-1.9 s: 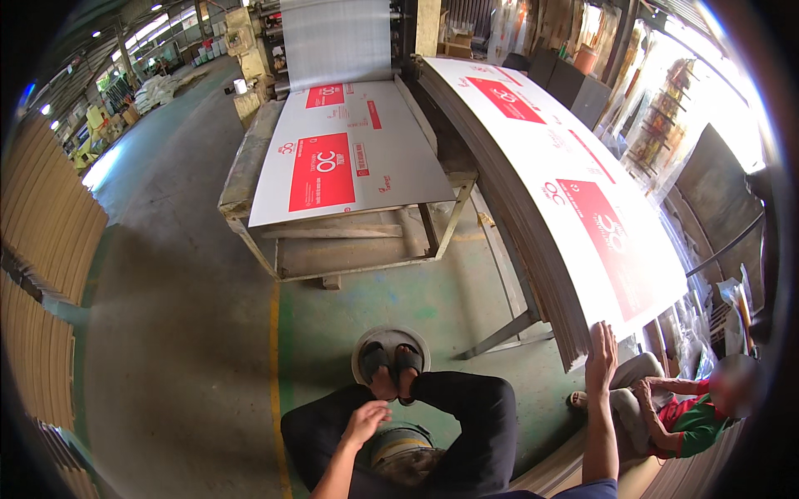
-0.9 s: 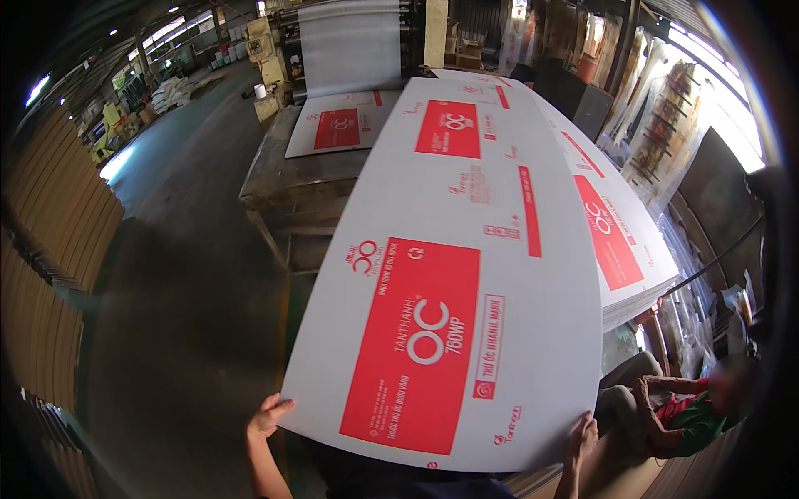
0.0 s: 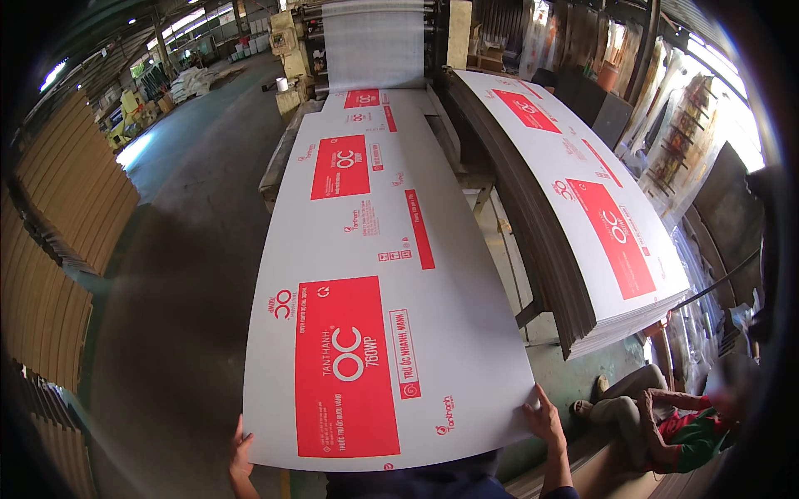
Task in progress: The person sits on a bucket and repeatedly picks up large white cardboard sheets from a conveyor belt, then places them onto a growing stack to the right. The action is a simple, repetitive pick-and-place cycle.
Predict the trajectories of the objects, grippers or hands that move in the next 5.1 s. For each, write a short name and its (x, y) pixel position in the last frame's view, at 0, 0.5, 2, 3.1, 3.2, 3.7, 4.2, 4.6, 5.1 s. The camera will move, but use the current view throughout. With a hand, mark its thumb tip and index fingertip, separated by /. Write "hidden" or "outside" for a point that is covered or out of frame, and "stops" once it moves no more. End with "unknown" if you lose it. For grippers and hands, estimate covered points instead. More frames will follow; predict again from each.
white cardboard sheet with red print: (368, 235) (380, 237) (370, 98) stops
white cardboard sheet with red print: (572, 155) (572, 155) (572, 155) (570, 165) (549, 173) (464, 213) (357, 218) (371, 230) (382, 187)
left hand: (253, 436)/(245, 414) (251, 448)/(245, 430) (228, 276)/(230, 279) (484, 320)/(495, 324) (481, 322)/(484, 329) (284, 402)/(286, 401) (251, 415)/(242, 396) (252, 434)/(246, 417) (256, 375)/(251, 359)
right hand: (524, 408)/(538, 385) (538, 429)/(550, 411) (495, 218)/(507, 205) (513, 326)/(519, 318) (484, 359)/(489, 340) (575, 427)/(579, 432) (526, 372)/(536, 356) (533, 421)/(545, 400) (532, 358)/(537, 345)

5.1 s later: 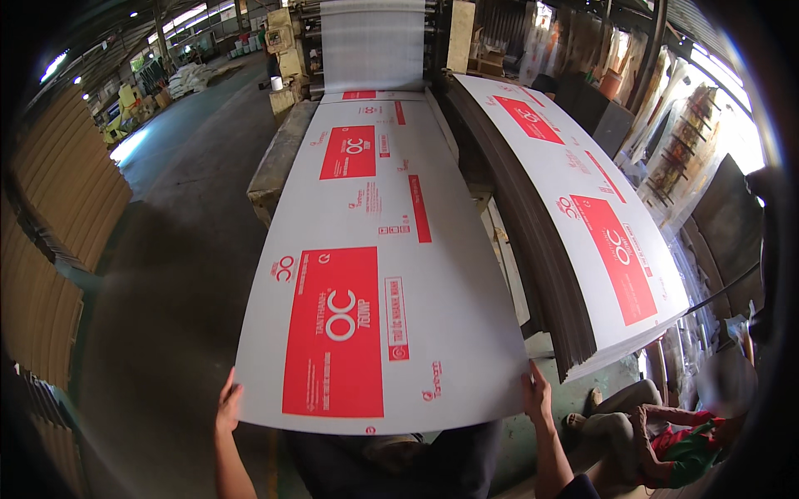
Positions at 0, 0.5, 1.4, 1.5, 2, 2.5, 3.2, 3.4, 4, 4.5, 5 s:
white cardboard sheet with red print: (367, 207) (364, 171) (334, 125) (334, 125) (334, 125) (334, 125) (334, 125) (334, 125) (334, 125) (334, 125) hidden
white cardboard sheet with red print: (577, 166) (577, 166) (577, 166) (577, 166) (577, 170) (578, 167) (507, 211) (457, 225) (350, 254) (359, 201) (365, 171)
left hand: (241, 386)/(236, 369) (240, 335)/(236, 321) (318, 376)/(321, 376) (371, 406)/(375, 402) (405, 415)/(409, 409) (418, 420)/(419, 409) (349, 378)/(356, 372) (285, 408)/(290, 398) (241, 456)/(229, 432) (247, 380)/(236, 359) (247, 333)/(239, 316)
right hand: (525, 377)/(530, 363) (514, 320)/(517, 310) (611, 281)/(618, 266) (601, 336)/(613, 316) (596, 341)/(611, 320) (618, 329)/(620, 294) (596, 417)/(613, 418) (571, 441)/(586, 442) (519, 433)/(536, 421) (511, 361)/(525, 357) (499, 311)/(513, 314)

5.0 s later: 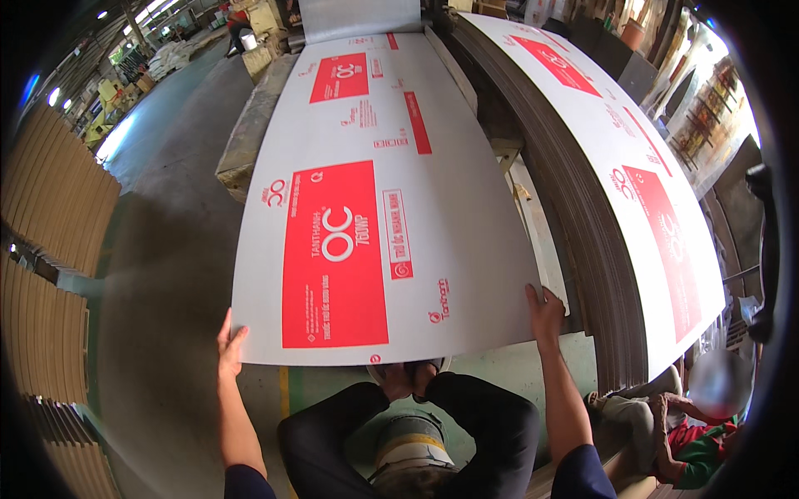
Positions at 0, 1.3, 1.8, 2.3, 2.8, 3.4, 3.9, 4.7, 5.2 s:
white cardboard sheet with red print: (358, 131) outside outside outside outside outside outside hidden hidden
white cardboard sheet with red print: (612, 127) (624, 137) (599, 167) (465, 179) (343, 235) (362, 258) (359, 158) (368, 107) (383, 74)
left hand: (246, 327)/(235, 307) (438, 402)/(444, 394) (416, 356)/(424, 356) (266, 416)/(270, 403) (246, 451)/(234, 426) (250, 460)/(234, 432) (247, 377)/(236, 352) (243, 270)/(235, 259) (324, 369)/(325, 362)
right hand: (528, 287)/(542, 288) (596, 344)/(609, 319) (576, 404)/(600, 381) (575, 417)/(597, 412) (534, 404)/(554, 396) (549, 425)/(566, 420) (538, 340)/(556, 339) (506, 231)/(522, 240) (634, 293)/(657, 283)

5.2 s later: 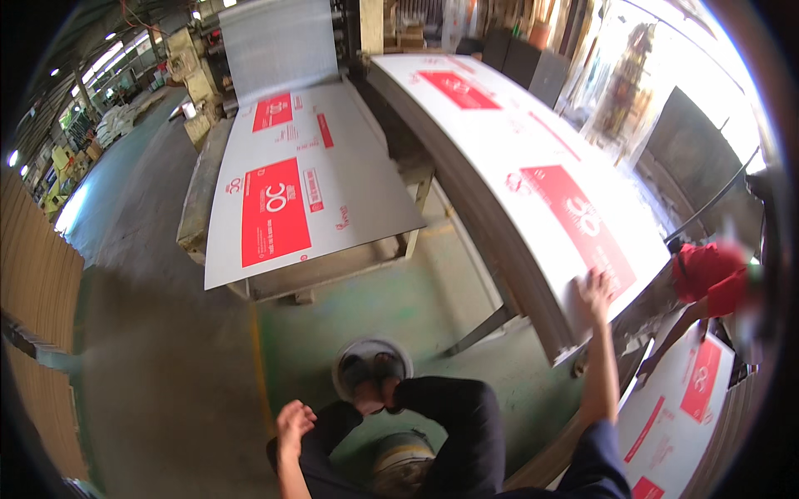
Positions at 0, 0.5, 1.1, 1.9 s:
white cardboard sheet with red print: (518, 135) (516, 149) (467, 191) (348, 238)
left hand: (299, 410)/(299, 405) (416, 418)/(421, 407) (323, 432)/(323, 428) (304, 485)/(279, 464)
right hand: (566, 279)/(588, 263) (548, 325)/(551, 307) (608, 389)/(618, 382) (552, 349)/(561, 356)

